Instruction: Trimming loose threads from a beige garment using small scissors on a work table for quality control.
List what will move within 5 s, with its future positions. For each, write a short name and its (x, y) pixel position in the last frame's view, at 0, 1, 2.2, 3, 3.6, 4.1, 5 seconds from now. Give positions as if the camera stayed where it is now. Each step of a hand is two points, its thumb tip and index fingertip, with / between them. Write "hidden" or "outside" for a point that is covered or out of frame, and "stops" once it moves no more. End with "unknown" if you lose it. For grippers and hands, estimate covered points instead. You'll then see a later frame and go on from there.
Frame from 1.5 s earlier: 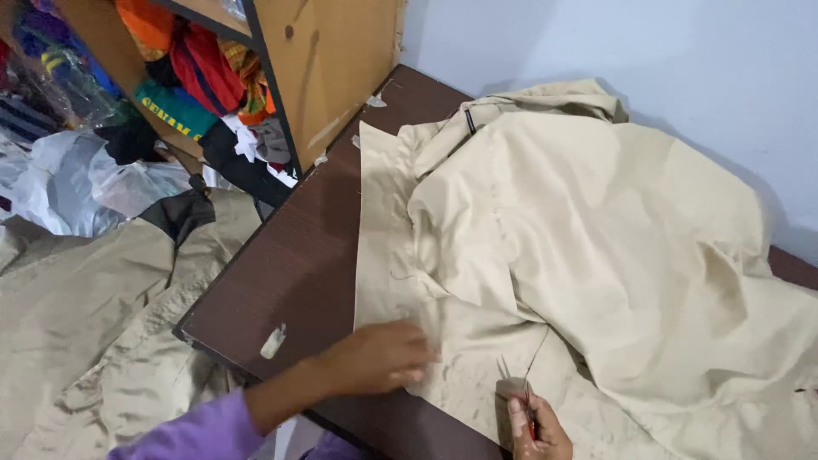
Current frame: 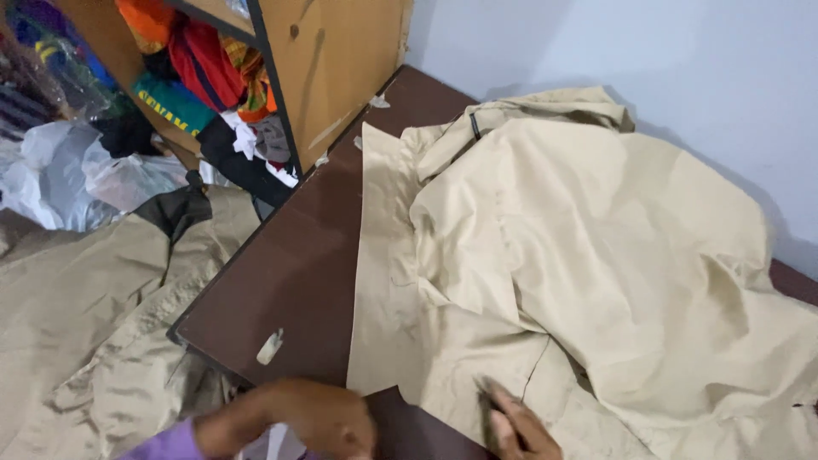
beige collared shirt: (594, 275) (594, 275) (594, 275) (582, 319) (603, 317) (594, 311) (565, 293)
small black and red thread snips: (493, 401) hidden outside outside outside (653, 406) outside
left hand: (366, 458)/(358, 459) (325, 309)/(331, 313) (447, 423)/(435, 407) (515, 367)/(504, 330) (595, 330)/(578, 323) (600, 364)/(603, 328) (561, 340)/(548, 341)

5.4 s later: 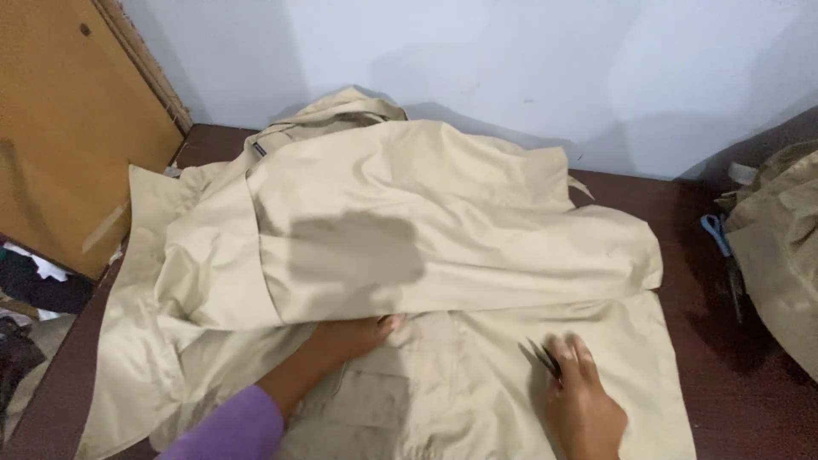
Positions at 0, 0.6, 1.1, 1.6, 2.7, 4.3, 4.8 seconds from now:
small black and red thread snips: (546, 359) (640, 401) (434, 427) (442, 453) (389, 440) outside outside
left hand: (392, 307)/(404, 306) (342, 373)/(361, 357) (364, 415)/(389, 402) (384, 444)/(385, 435) (368, 413)/(376, 408) (365, 413)/(376, 408) unknown
right hand: (555, 370)/(565, 335) (633, 407)/(637, 384) (429, 436)/(429, 411) (427, 446)/(431, 429) outside/(394, 431) outside outside

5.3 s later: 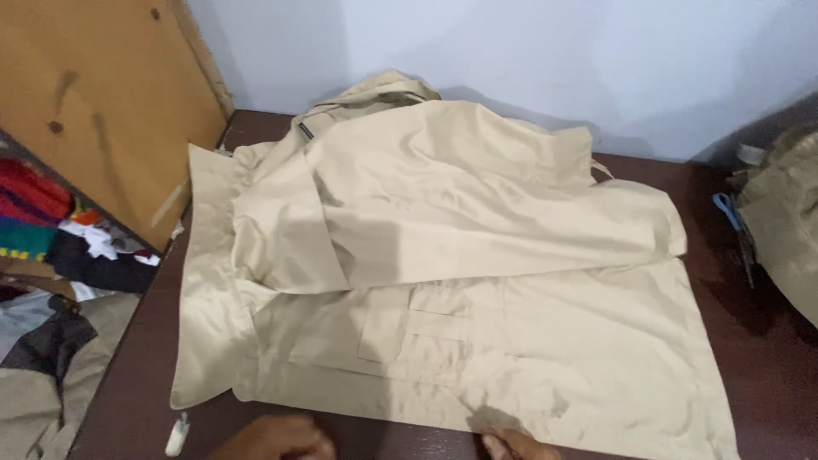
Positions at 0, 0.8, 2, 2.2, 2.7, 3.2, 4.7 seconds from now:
beige collared shirt: (441, 258) (443, 256) (433, 252) (433, 252) (433, 252) (428, 256) (416, 243)
small black and red thread snips: (504, 445) (435, 345) (457, 308) (419, 293) (440, 313) (423, 296) hidden
left hand: outside (374, 246)/(399, 239) (417, 328)/(387, 312) (393, 323)/(384, 319) (391, 319)/(386, 320) (349, 302)/(322, 314) (340, 303)/(348, 274)
right hand: (488, 439)/(488, 428) (448, 355)/(438, 319) (446, 314)/(440, 303) (419, 298)/(409, 287) (421, 316)/(434, 347) (411, 290)/(412, 319) (400, 387)/(417, 376)

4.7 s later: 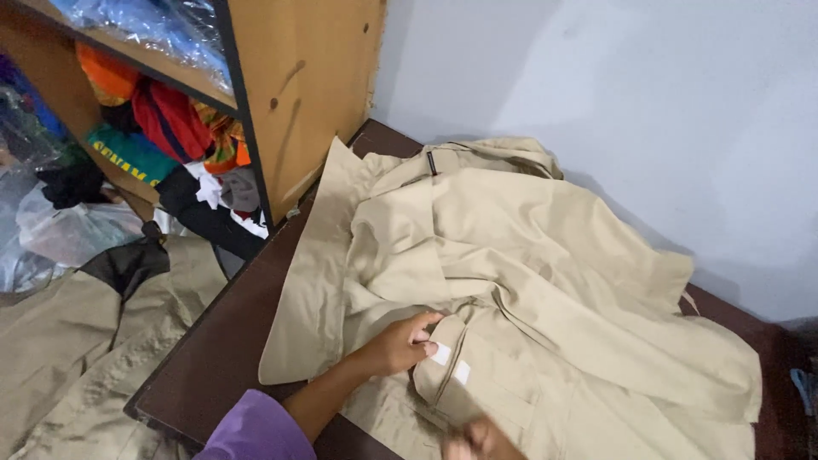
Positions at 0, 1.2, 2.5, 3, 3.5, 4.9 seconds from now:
small black and red thread snips: hidden (449, 386) hidden hidden hidden (518, 456)
left hand: (433, 345)/(440, 316) (417, 332)/(437, 328) (430, 345)/(446, 342) (459, 424)/(454, 431) (457, 411)/(455, 416) outside
right hand: (475, 457)/(484, 449) (459, 405)/(463, 382) unknown

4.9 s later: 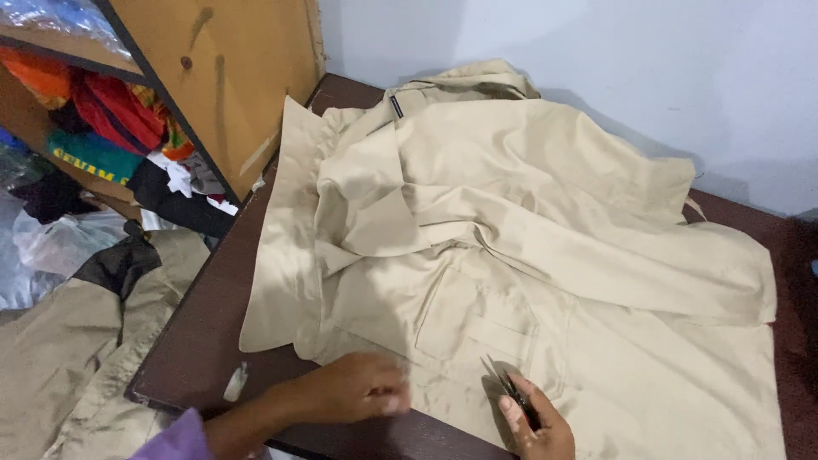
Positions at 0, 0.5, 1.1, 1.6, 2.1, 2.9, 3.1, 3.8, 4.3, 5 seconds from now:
beige collared shirt: (509, 262) (509, 262) (509, 262) (468, 240) (541, 275) (484, 245) (476, 246) (453, 237) (442, 231) (449, 247)
small black and red thread snips: (510, 388) (515, 393) (537, 450) outside outside outside (628, 428) (589, 388) (599, 410) (580, 409)
left hand: (400, 412)/(400, 414) (409, 412)/(391, 414) (411, 359)/(433, 334) (322, 261)/(337, 241) outside (613, 442)/(622, 426) (578, 424)/(590, 413) (544, 389)/(564, 384) (551, 400)/(545, 401) (536, 400)/(550, 382)
right hand: (504, 400)/(509, 377) (512, 406)/(517, 385) outside/(546, 424) outside outside (652, 443)/(656, 440) (606, 413)/(602, 415) (561, 379)/(556, 382) (573, 389)/(576, 382) (566, 395)/(570, 384)

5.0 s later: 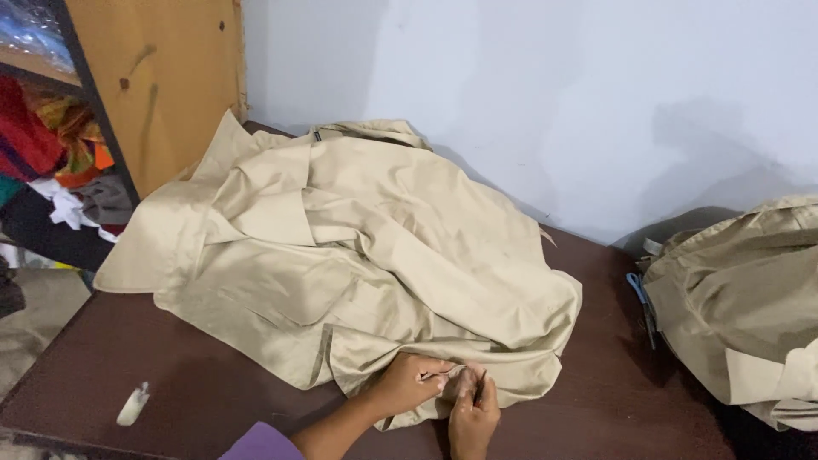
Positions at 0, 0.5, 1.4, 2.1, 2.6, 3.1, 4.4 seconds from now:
small black and red thread snips: (479, 387) (477, 394) (477, 390) (446, 374) (449, 381) (476, 390) outside
left hand: (443, 381)/(454, 365) (442, 377)/(451, 358) (426, 355)/(433, 359) (431, 356)/(435, 357) (440, 362)/(439, 367) (421, 340)/(426, 347) outside
right hand: (467, 377)/(470, 368) (467, 381)/(462, 360) (468, 379)/(463, 365) (440, 382)/(453, 381) (446, 381)/(449, 381) (468, 375)/(465, 371) (543, 456)/(522, 449)

